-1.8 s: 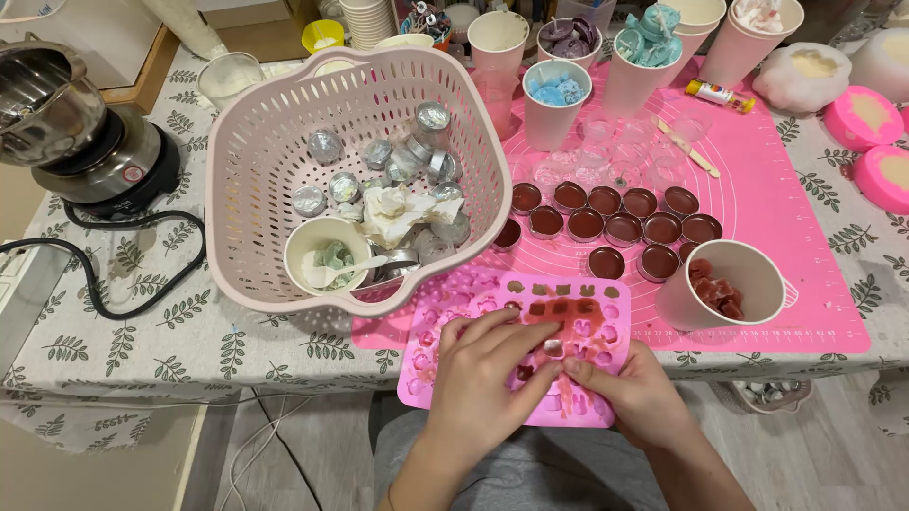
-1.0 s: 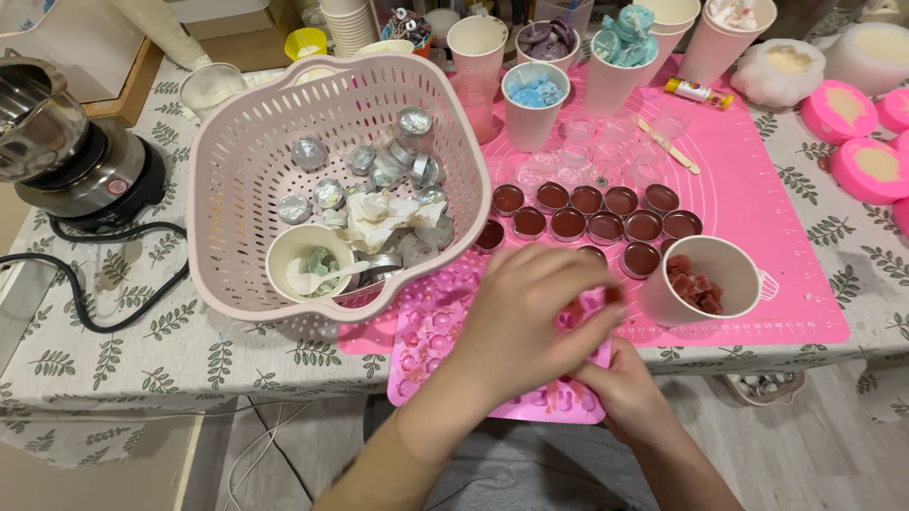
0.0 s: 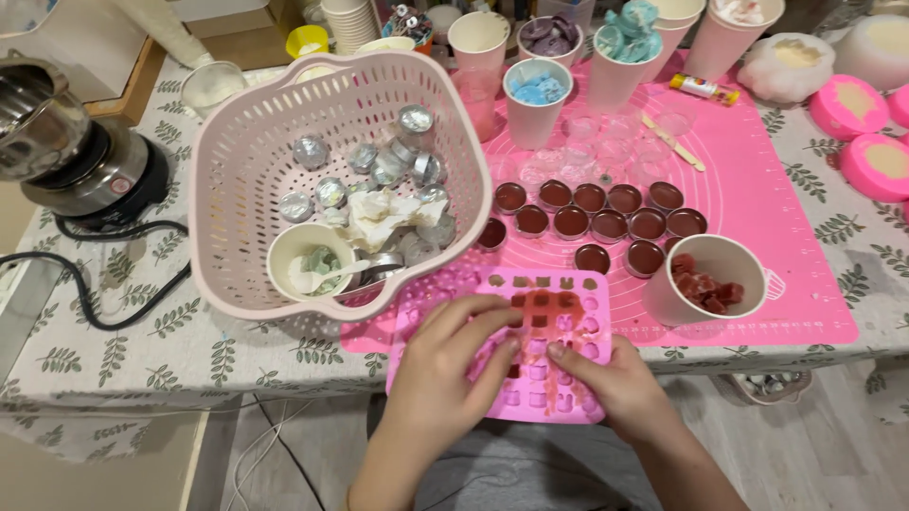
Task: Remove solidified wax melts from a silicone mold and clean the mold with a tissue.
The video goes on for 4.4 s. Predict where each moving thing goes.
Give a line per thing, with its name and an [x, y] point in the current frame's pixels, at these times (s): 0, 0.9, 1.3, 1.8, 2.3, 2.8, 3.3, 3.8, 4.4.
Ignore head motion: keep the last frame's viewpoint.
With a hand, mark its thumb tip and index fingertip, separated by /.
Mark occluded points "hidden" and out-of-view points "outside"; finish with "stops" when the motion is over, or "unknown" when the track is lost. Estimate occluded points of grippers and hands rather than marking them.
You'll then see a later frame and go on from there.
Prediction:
small red wax melt: [513, 370] [513, 370] [513, 370] [509, 360] [513, 360] [514, 361] [595, 324] hidden hidden
left hand: [512, 347]/[510, 320] [514, 398]/[493, 342] [511, 393]/[495, 350] [510, 377]/[502, 348] [518, 380]/[504, 349] [516, 373]/[503, 348] [589, 356]/[577, 325] [711, 270]/[701, 249] [549, 318]/[533, 304]
right hand: [558, 350]/[546, 338] [531, 377]/[519, 351] [529, 376]/[518, 351] [536, 366]/[520, 349] [536, 360]/[522, 343] [540, 360]/[524, 350] [568, 359]/[553, 332] [564, 358]/[549, 345] [575, 345]/[553, 333]

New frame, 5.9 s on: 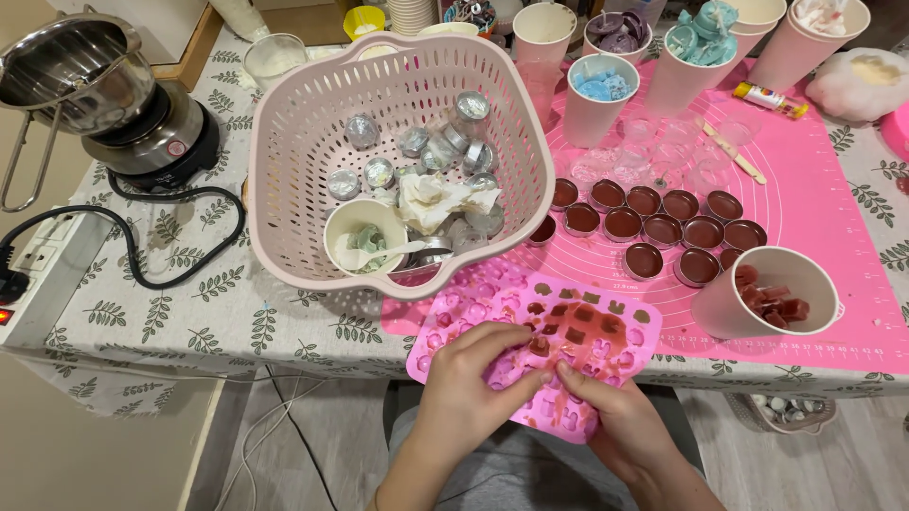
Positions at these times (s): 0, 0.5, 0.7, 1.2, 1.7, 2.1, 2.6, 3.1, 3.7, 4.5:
small red wax melt: [540, 345] [554, 344] [590, 323] hidden hidden hidden hidden hidden hidden hidden
left hand: [543, 375]/[529, 335] [562, 359]/[551, 339] [598, 342]/[588, 311] [805, 305]/[804, 284] [688, 295]/[678, 272] [571, 357]/[563, 320] [581, 357]/[578, 318] [586, 358]/[581, 332] [585, 356]/[577, 333] [589, 350]/[573, 328]
right hand: [568, 363]/[554, 336] [592, 362]/[576, 336] [611, 364]/[593, 346] [643, 368]/[623, 368] [627, 350]/[604, 349] [591, 358]/[577, 347] [591, 362]/[579, 340] [595, 363]/[583, 342] [592, 369]/[582, 347] [589, 369]/[580, 349]

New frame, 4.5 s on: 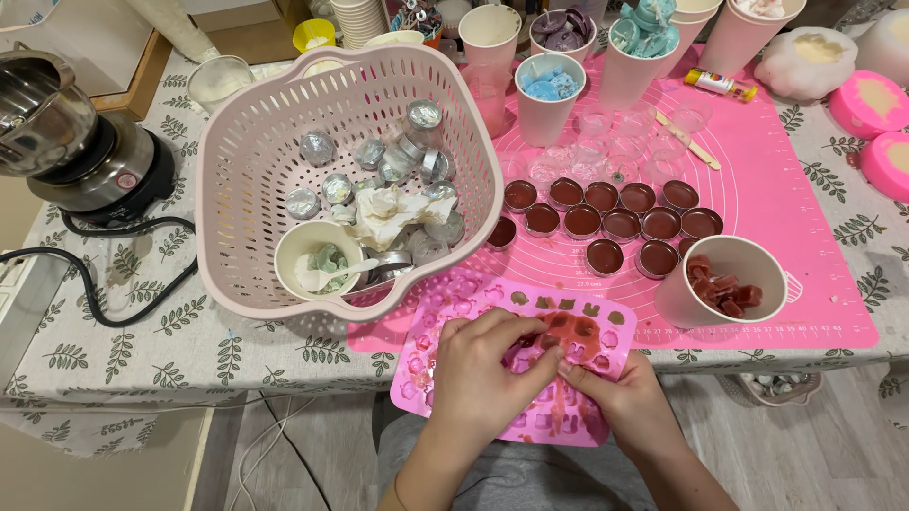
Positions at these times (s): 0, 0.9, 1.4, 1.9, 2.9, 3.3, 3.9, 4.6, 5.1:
small red wax melt: [550, 341] [552, 335] [552, 334] [645, 299] hidden hidden hidden hidden hidden
small red wax melt: [585, 329] [585, 329] [585, 329] [585, 324] [584, 316] [586, 313] [583, 316] [585, 310] [587, 310]
left hand: [559, 349]/[542, 329] [556, 356]/[553, 322] [556, 347]/[545, 327] [640, 311]/[636, 293] [570, 341]/[562, 303] [579, 342]/[568, 297] [588, 341]/[581, 295] [588, 326]/[581, 300] [589, 325]/[582, 299]
right hand: [567, 366]/[557, 346] [577, 350]/[563, 334] [579, 346]/[562, 336] [598, 349]/[581, 354] [595, 330]/[569, 336] [607, 332]/[578, 324] stops

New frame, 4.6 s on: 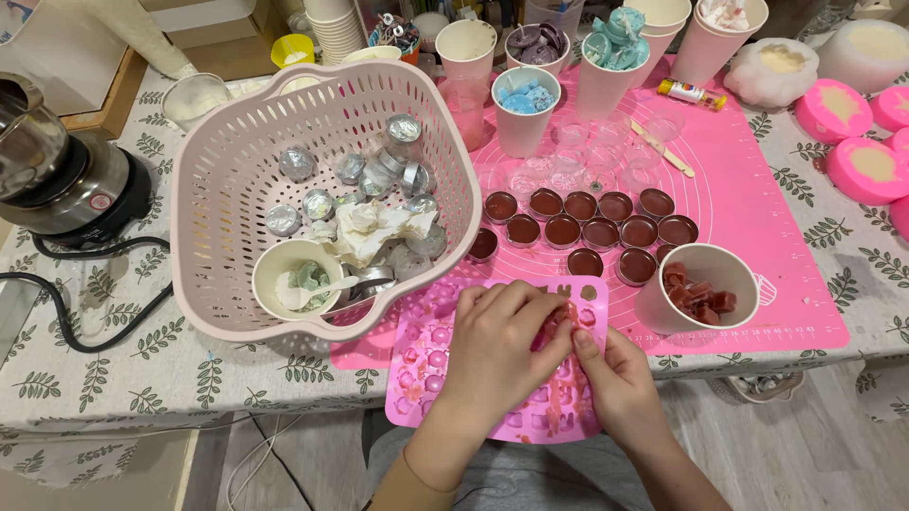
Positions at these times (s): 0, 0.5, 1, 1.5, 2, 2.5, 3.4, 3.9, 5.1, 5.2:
small red wax melt: [562, 315] [564, 315] [566, 314] [565, 314] [565, 316] [585, 307] hidden hidden hidden hidden
left hand: [568, 331]/[561, 305] [569, 330]/[562, 305] [569, 333]/[572, 297] [569, 330]/[568, 296] [567, 331]/[559, 306] [586, 313]/[582, 293] [663, 309]/[671, 272] [485, 361]/[477, 334] [511, 353]/[499, 326] [510, 349]/[494, 326]
right hand: [583, 335]/[558, 332] [584, 334]/[558, 327] [584, 334]/[559, 330] [585, 332]/[558, 331] [583, 332]/[557, 325] [586, 332]/[558, 327] [578, 344]/[570, 332] [530, 365]/[520, 337] [546, 357]/[530, 322] [548, 352]/[529, 320]

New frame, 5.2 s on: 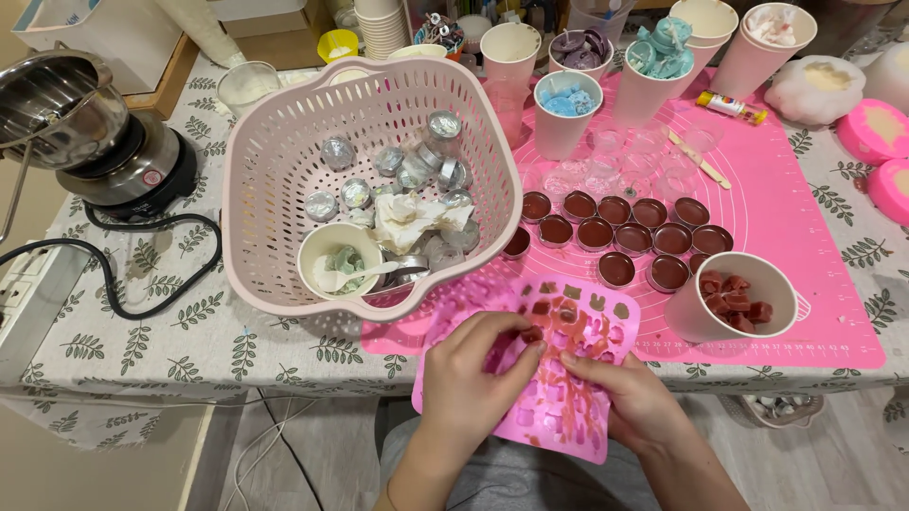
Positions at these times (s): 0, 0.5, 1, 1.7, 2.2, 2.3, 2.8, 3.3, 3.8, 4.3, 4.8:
pink silicone mold: [528, 363] [506, 357] [510, 355] stops
small red wax melt: [531, 334] [680, 301] hidden hidden hidden hidden hidden hidden hidden hidden hidden
left hand: [537, 347]/[522, 323] [682, 315]/[675, 294] [764, 306]/[751, 280] [562, 343]/[553, 305] [563, 332]/[554, 300] [563, 332]/[556, 302] [563, 335]/[558, 307] [565, 337]/[558, 309] [564, 339]/[556, 311] [565, 339]/[557, 316] [567, 339]/[563, 321]
right hand: [570, 354]/[552, 323] [574, 351]/[561, 323] [567, 360]/[559, 324] [581, 342]/[565, 334] [582, 343]/[562, 340] [583, 342]/[561, 341] [585, 341]/[564, 337] stops

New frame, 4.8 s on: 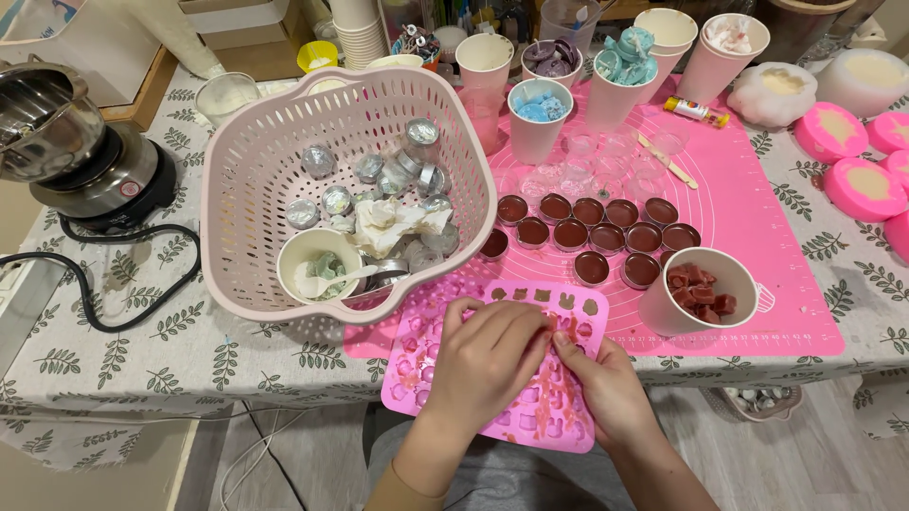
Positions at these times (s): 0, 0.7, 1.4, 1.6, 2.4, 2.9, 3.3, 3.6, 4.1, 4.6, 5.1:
left hand: [545, 337]/[540, 319] [721, 268]/[742, 249] [528, 317]/[527, 285] [488, 344]/[477, 312] [516, 342]/[499, 300] [516, 341]/[508, 301] [521, 324]/[505, 283] [520, 317]/[507, 292] [742, 292]/[741, 270] [601, 281]/[612, 243] [496, 340]/[483, 307]
right hand: [565, 337]/[547, 332] [561, 343]/[550, 335] [539, 354]/[527, 328] [531, 356]/[518, 329] [549, 325]/[522, 323] [549, 327]/[525, 322] [549, 321]/[524, 318] [550, 322]/[525, 315] [559, 324]/[533, 314] [550, 335]/[528, 315] [548, 343]/[530, 322]

